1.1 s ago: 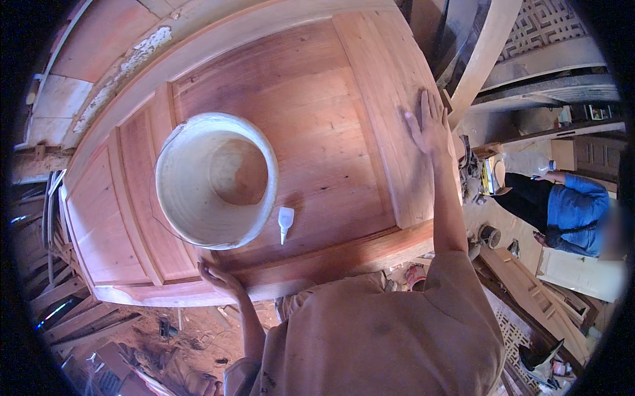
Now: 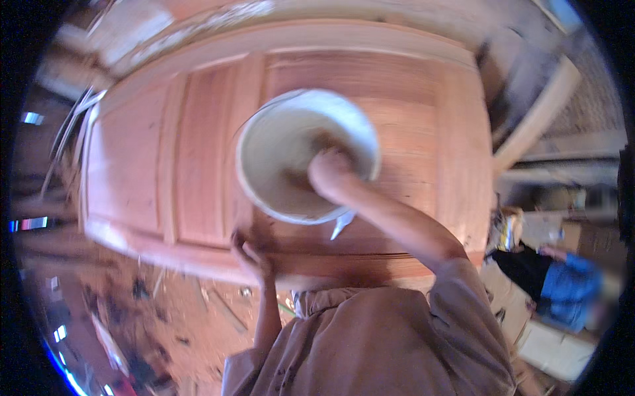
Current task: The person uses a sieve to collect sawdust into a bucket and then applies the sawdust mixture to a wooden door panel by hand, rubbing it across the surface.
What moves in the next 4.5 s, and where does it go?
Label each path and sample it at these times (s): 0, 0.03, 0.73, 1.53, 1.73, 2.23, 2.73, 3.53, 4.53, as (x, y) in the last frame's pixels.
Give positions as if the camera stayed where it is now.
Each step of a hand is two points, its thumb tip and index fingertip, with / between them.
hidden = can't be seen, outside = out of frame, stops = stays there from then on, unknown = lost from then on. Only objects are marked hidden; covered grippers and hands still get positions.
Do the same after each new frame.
white plastic bucket: (308, 156) (308, 156) (308, 156) (308, 156) (308, 156) (308, 156) (308, 156) (279, 174) (205, 244)
left hand: (247, 243)/(236, 235) (250, 243)/(239, 234) (248, 235)/(244, 226) (234, 241)/(230, 231) (234, 241)/(230, 232) (234, 242)/(230, 233) (241, 246)/(233, 238) (191, 242)/(194, 226) (191, 273)/(175, 259)
right hand: (322, 173)/(324, 168) (323, 176)/(326, 171) (309, 133)/(307, 137) (483, 240)/(475, 243) (483, 240)/(476, 240) (448, 248)/(468, 238) (448, 248)/(468, 237) (320, 207)/(341, 184) (222, 246)/(216, 225)

